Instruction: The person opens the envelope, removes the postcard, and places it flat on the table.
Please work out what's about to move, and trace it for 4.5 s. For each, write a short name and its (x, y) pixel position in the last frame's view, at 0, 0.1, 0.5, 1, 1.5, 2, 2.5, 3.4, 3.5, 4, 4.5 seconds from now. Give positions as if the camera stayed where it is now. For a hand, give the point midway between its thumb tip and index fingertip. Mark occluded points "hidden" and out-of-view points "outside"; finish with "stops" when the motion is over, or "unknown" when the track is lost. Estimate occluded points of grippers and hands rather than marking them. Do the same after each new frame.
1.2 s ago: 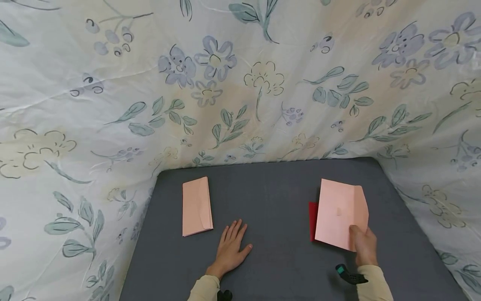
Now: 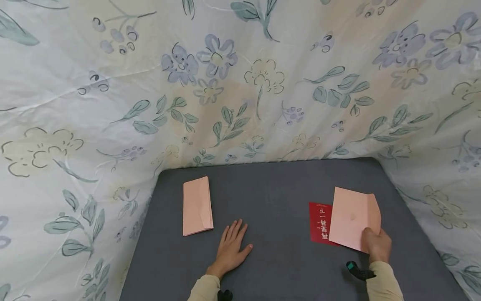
pink envelope: (198, 206) (198, 206) (198, 206) (198, 206) (198, 206) (198, 206) (197, 204) (193, 205) (193, 206) (199, 216) (202, 210)
left hand: (251, 236) (252, 236) (251, 235) (251, 234) (251, 235) (220, 215) (197, 214) (190, 217) (189, 217) (182, 223) (190, 221)
right hand: (376, 231) (377, 232) (381, 232) (388, 227) (323, 218) (303, 228) stops

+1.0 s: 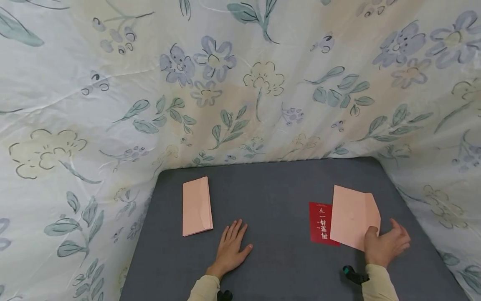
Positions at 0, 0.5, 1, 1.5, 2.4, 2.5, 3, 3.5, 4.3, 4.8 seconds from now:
pink envelope: (197, 206) (197, 206) (197, 206) (198, 206) (194, 208) (193, 208) (199, 218) (202, 212) (214, 204) (229, 211)
left hand: (251, 236) (252, 237) (221, 217) (197, 216) (190, 219) (190, 220) (183, 225) (191, 224) (205, 220) (218, 228)
right hand: (389, 226) (324, 219) (304, 229) stops

